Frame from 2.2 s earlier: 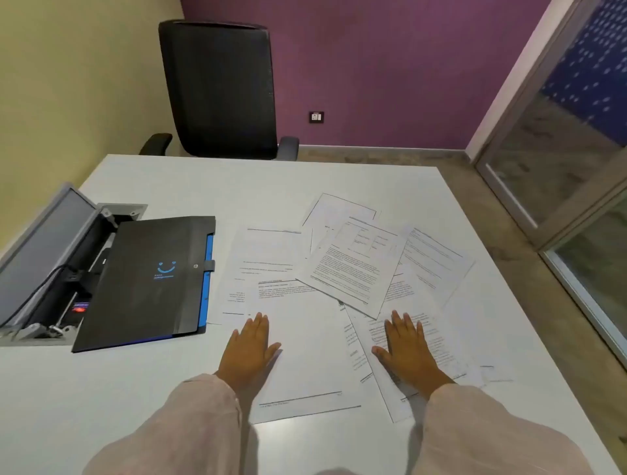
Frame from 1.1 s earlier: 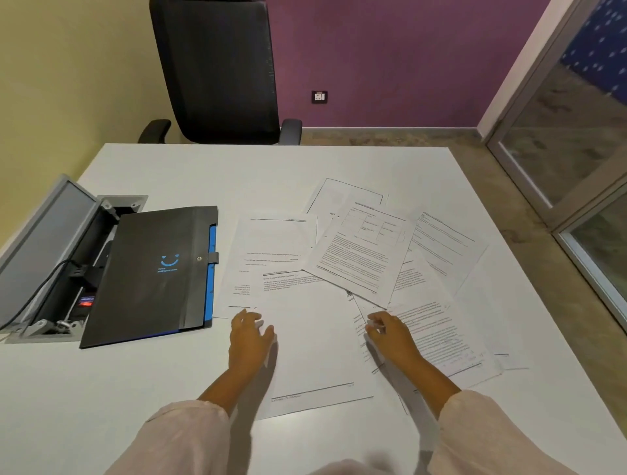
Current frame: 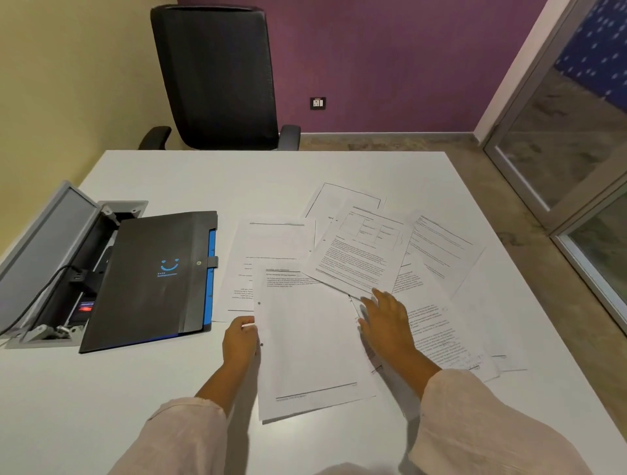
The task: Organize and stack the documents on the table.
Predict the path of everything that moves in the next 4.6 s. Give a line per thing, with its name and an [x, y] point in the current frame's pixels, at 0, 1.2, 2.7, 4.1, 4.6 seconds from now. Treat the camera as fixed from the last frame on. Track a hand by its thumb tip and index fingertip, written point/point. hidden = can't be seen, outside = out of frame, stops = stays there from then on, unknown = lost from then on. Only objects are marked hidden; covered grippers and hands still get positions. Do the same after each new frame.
mostly blank sheet with a short paragraph: [310, 333] [278, 338] hidden hidden hidden
sheet with a table and text: [359, 251] [332, 315] [349, 257] [298, 398] [298, 398]
sheet of dense text: [423, 318] [423, 318] [423, 318] [409, 328] [384, 278]
left hand: [249, 326]/[252, 320] [272, 309]/[266, 313] [304, 269]/[306, 253] [257, 316]/[248, 306] [314, 301]/[311, 305]
right hand: [360, 315]/[364, 293] [384, 384]/[373, 393] [371, 281]/[377, 267] [456, 348]/[470, 330] [439, 315]/[427, 303]

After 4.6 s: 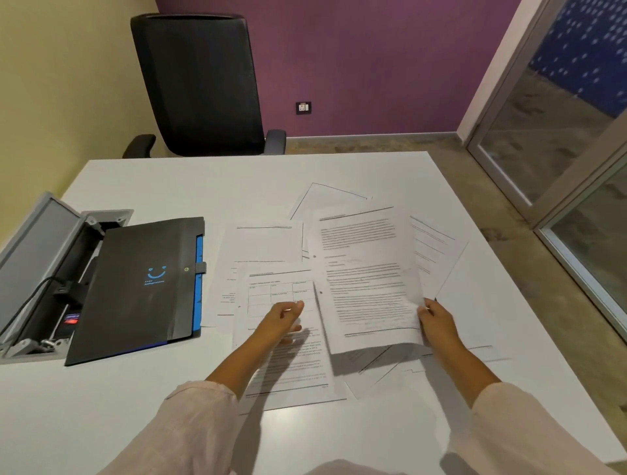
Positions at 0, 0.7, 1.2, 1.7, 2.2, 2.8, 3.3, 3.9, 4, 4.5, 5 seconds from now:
sheet of dense text: [366, 274] [296, 321] [298, 317] [303, 321] hidden hidden hidden hidden hidden hidden hidden
SWOT sheet: [377, 362] [368, 313] [364, 304] [369, 251] [311, 321] [360, 274] [373, 309] [286, 332] [287, 338] [280, 320] [271, 306]
left hand: [301, 301]/[299, 305] [268, 340]/[269, 339] [268, 339]/[270, 336] [278, 340]/[282, 337] [289, 342]/[284, 332] [307, 308]/[311, 296] [314, 305]/[321, 306] [241, 337]/[242, 340] [239, 348]/[229, 351] [258, 354]/[258, 350] [260, 331]/[252, 314]
right hand: [424, 310]/[413, 298] [415, 316]/[428, 313] [404, 307]/[403, 296] [439, 269]/[444, 271] [370, 338]/[369, 337] [392, 301]/[390, 284] [392, 308]/[394, 313] [331, 325]/[336, 318] [334, 334]/[345, 322] [332, 343]/[334, 333] [321, 325]/[320, 310]

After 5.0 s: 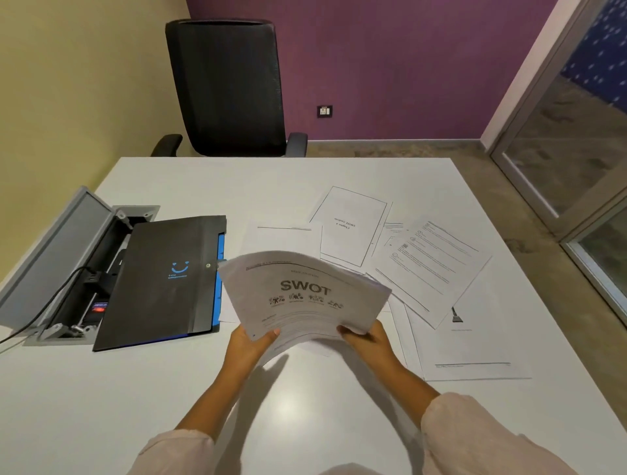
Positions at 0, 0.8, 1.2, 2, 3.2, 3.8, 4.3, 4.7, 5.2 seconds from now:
SWOT sheet: [304, 304] [293, 333] [296, 328] [315, 279] [312, 323] [308, 321] [311, 316] stops
sheet with an icon list: [429, 269] [429, 269] [429, 269] [429, 269] [429, 269] [429, 269] [429, 269] [432, 263] [399, 284]
sheet with a tower picture: [463, 326] [472, 320] [471, 319] [473, 320] [473, 320] [473, 320] [472, 319] [472, 320] [440, 339]
left hand: [279, 330]/[271, 312] [260, 346]/[253, 344] [260, 333]/[244, 323] [272, 305]/[274, 294] [294, 360]/[287, 353] [265, 354]/[256, 353] [266, 329]/[260, 320] [291, 327]/[287, 319] [320, 319]/[318, 333]
right hand: [339, 328]/[339, 312] [421, 333]/[418, 324] [406, 324]/[412, 310] [351, 311]/[350, 293] [327, 369]/[329, 354] [403, 320]/[404, 312] [404, 322]/[404, 294] [411, 324]/[410, 303] [386, 351]/[372, 320]

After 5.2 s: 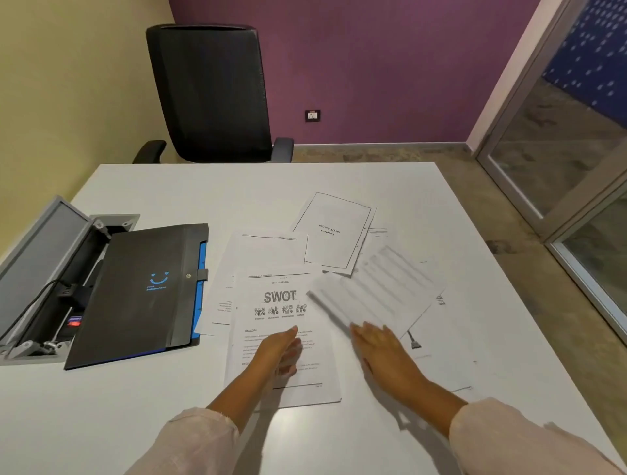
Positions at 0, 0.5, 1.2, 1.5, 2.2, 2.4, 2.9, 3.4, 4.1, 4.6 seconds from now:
sheet with an icon list: [377, 294] [340, 325] [370, 331] [382, 326] [388, 295] [399, 285] [369, 286] [293, 324] [288, 324] [317, 302]
sheet with a tower picture: [421, 348] [412, 363] [407, 411] [417, 421] hidden hidden hidden hidden hidden hidden
left hand: [301, 330]/[299, 344] [276, 352]/[284, 350] [323, 371]/[331, 370] [329, 376]/[332, 379] [343, 298]/[344, 289] [342, 288]/[344, 272] [329, 288]/[330, 281] [240, 340]/[224, 330] [255, 364]/[256, 357] [280, 327]/[271, 310]
right hand: [369, 360]/[355, 329] [372, 360]/[375, 344] [411, 340]/[424, 336] [423, 340]/[423, 333] [432, 307]/[431, 285] [435, 314]/[432, 285] [415, 307]/[413, 293] [343, 356]/[340, 341] [329, 365]/[331, 347] [337, 330]/[347, 319]

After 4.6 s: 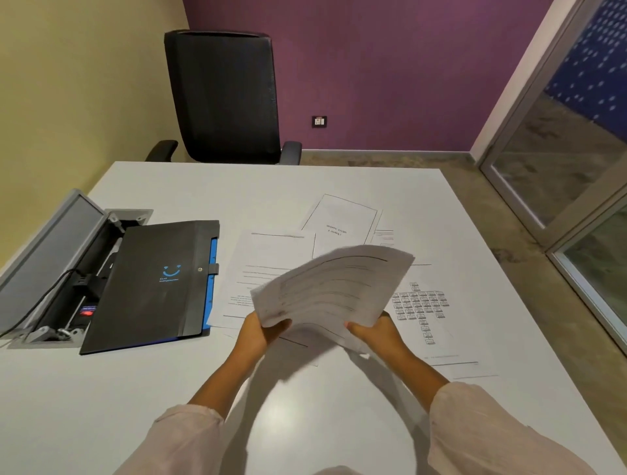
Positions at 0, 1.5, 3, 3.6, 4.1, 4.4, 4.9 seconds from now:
sheet with an icon list: [328, 294] [258, 334] [251, 300] stops
sheet with spaced lines and a paragraph: [260, 274] [260, 274] [315, 267] [340, 248] [317, 293] [296, 317] [301, 323]
sheet with a gray diagram: hidden [353, 299] [353, 299] [353, 299] [353, 299] [357, 313] [367, 317]
left hand: [292, 318]/[282, 302] [221, 347]/[215, 344] [300, 353]/[295, 332] [313, 305]/[305, 307] [280, 320]/[279, 321] [253, 340]/[253, 341] [258, 347]/[258, 345]
right hand: [345, 323]/[355, 314] [362, 337]/[356, 339] [348, 312]/[348, 319] [388, 275]/[388, 279] [363, 332]/[370, 338] [366, 346]/[366, 354] [391, 329]/[394, 336]

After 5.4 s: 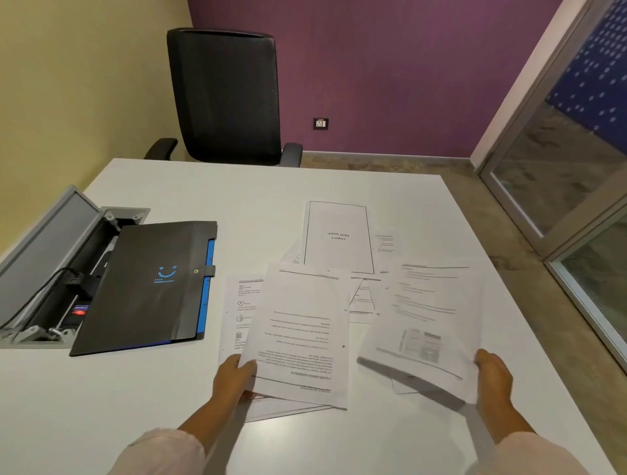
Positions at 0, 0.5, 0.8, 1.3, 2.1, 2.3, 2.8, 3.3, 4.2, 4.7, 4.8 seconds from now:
sheet with a gray diagram: [426, 323] [357, 334] [315, 338] [343, 289] [294, 314] [277, 339] [281, 333] [282, 306] [256, 324] stops
title page with a border: [338, 236] [338, 236] [338, 236] [338, 236] [338, 236] [338, 236] [338, 236] [338, 236] [338, 236] [338, 236] [334, 223]
left hand: [254, 362]/[251, 360] [270, 356]/[270, 367] [275, 365]/[272, 356] [291, 334]/[297, 314] [242, 328]/[240, 327] [232, 347]/[221, 344] [252, 353]/[251, 349] [256, 336]/[249, 314] [228, 360]/[219, 358] [225, 355]/[217, 354] [223, 355]/[218, 353]
right hand: [472, 360]/[474, 365] [409, 358]/[417, 361] [363, 360]/[366, 363] [384, 316]/[386, 301] [348, 337]/[344, 325] [330, 345]/[326, 335] [324, 356]/[325, 341] [318, 343]/[318, 328] [327, 345]/[328, 335] [328, 320]/[332, 313] [335, 322]/[339, 315]

